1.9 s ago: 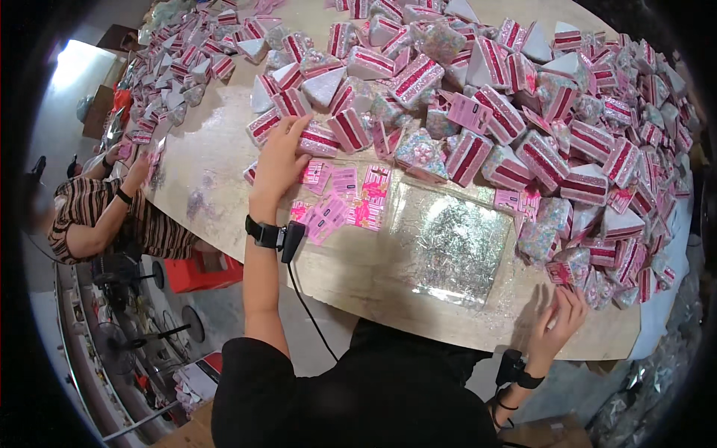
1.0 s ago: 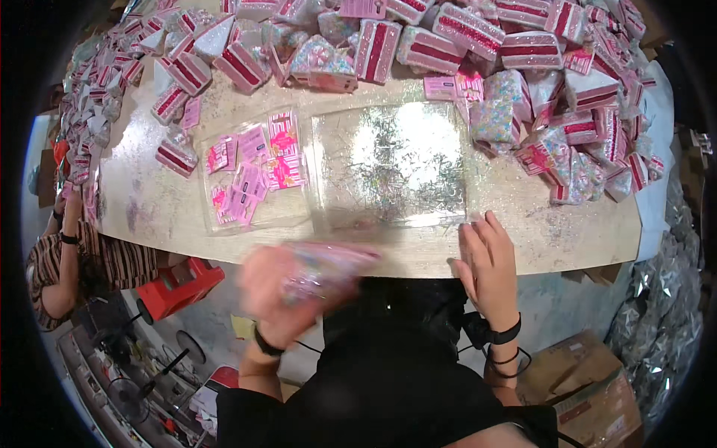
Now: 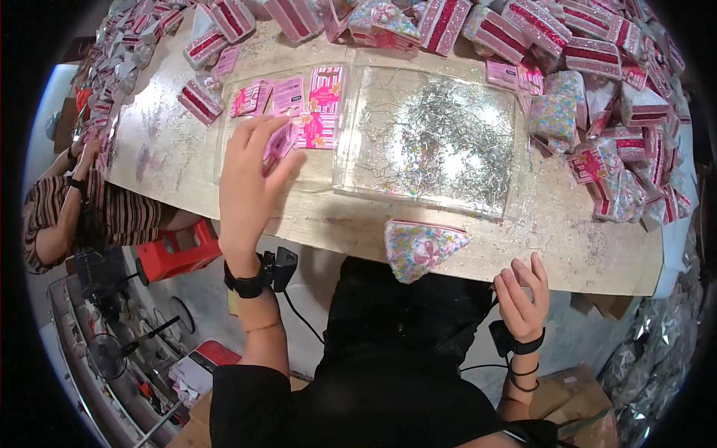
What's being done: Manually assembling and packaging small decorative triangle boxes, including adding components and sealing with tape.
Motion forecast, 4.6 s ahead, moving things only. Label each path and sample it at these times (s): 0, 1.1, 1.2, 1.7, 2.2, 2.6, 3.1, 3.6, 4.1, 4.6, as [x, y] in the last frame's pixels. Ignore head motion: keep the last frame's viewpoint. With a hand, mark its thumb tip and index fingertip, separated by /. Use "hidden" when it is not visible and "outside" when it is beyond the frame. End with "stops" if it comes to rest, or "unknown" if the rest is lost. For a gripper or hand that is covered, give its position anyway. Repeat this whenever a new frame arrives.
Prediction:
pink striped hang tag: [317, 131] [316, 124] [323, 126] [307, 132] [293, 148] [292, 151] [314, 169] [430, 235] [474, 207] [520, 191]
pink striped hang tag: hidden [317, 129] [323, 133] [309, 137] [296, 152] [293, 154] [315, 173] [432, 243] [458, 219] [433, 165]
left hand: [293, 157]/[283, 122] [280, 113]/[268, 96] [288, 117]/[280, 98] [286, 138]/[243, 101] [253, 138]/[223, 111] [269, 142]/[236, 117] [301, 188]/[252, 153] [421, 275]/[364, 211] [482, 231]/[465, 157] [421, 161]/[397, 108]
right hand: [499, 283]/[500, 279] [524, 246]/[521, 237] [524, 245]/[520, 237] [510, 250]/[523, 235] [551, 285]/[556, 280] [447, 367]/[443, 368] [560, 332]/[557, 328] [527, 236]/[532, 220] [523, 174]/[522, 173] [564, 170]/[567, 175]

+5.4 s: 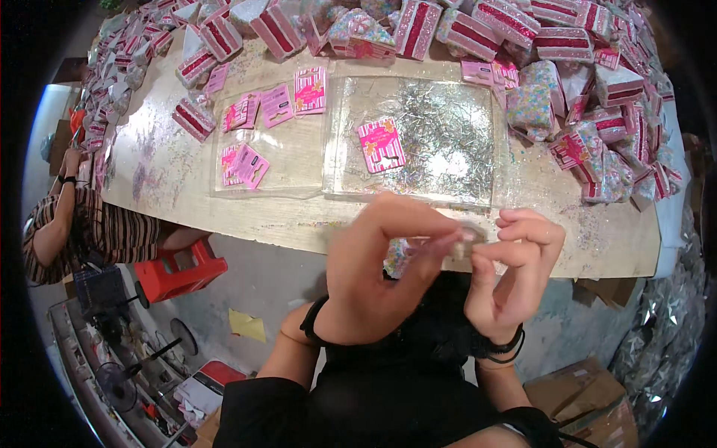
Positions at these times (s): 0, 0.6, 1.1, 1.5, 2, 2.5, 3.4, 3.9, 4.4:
glittery cake slice ornament with sprinkles: [399, 256] [399, 256] [399, 256] [399, 256] [399, 256] [410, 239] [412, 232] [395, 221] [415, 231]
pink striped hang tag: [472, 227] [442, 265] hidden hidden hidden [469, 276] [473, 274] [481, 289] [466, 304]
left hand: [446, 249]/[444, 227] [444, 325]/[461, 326] [425, 329]/[435, 333] [411, 321]/[429, 313] [409, 302]/[407, 293] [416, 278]/[395, 215] [407, 275]/[421, 263] [405, 267]/[415, 257] [410, 275]/[423, 268]
right hand: [468, 249]/[483, 246] [457, 320]/[466, 299] [435, 330]/[439, 322] [436, 332]/[433, 323] [435, 317]/[422, 296] [447, 259]/[443, 249] [455, 280]/[455, 278] [450, 276]/[442, 260] [453, 290]/[449, 271]

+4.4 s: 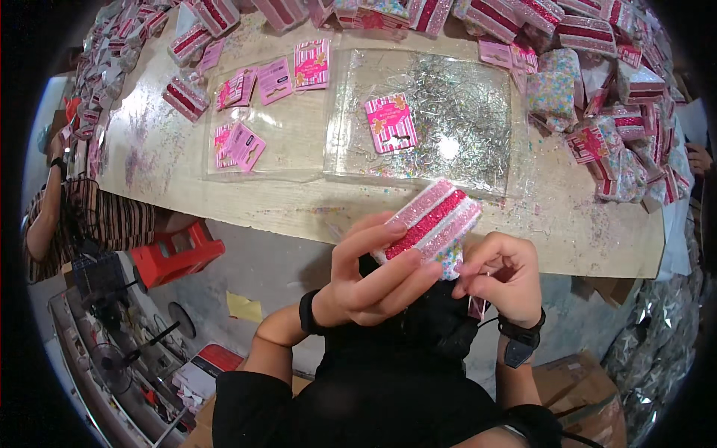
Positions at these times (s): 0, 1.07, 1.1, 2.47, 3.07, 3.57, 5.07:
glittery cake slice ornament with sprinkles: [432, 225] [625, 145] [631, 125] hidden hidden hidden hidden
pink striped hang tag: [478, 302] [606, 232] [612, 206] hidden hidden hidden hidden
left hand: [420, 269]/[436, 264] [412, 238]/[385, 179] [393, 225]/[361, 169] [198, 163]/[182, 156] [216, 172]/[195, 170] [212, 169]/[195, 165] [558, 236]/[596, 178]
right hand: [465, 287]/[462, 266] [636, 196]/[632, 178] [635, 177]/[633, 158] unknown

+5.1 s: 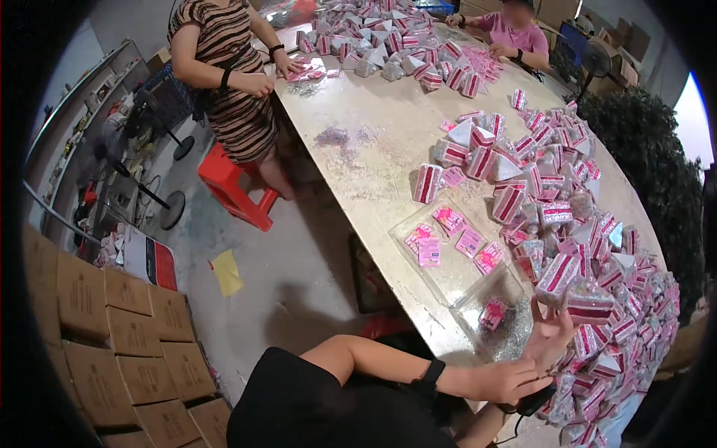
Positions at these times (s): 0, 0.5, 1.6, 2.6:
glittery cake slice ornament with sprinkles: [557, 278] [508, 355] [465, 365] [471, 381]
glittery cake slice ornament with sprinkles: [590, 307] [544, 368] [533, 413] [524, 384]
left hand: [518, 398]/[550, 378] [475, 408]/[499, 390] [450, 380]/[463, 359] [450, 387]/[477, 369]
right hand: [567, 323]/[579, 298] [516, 389]/[515, 363] [515, 405]/[535, 411] [514, 390]/[542, 385]

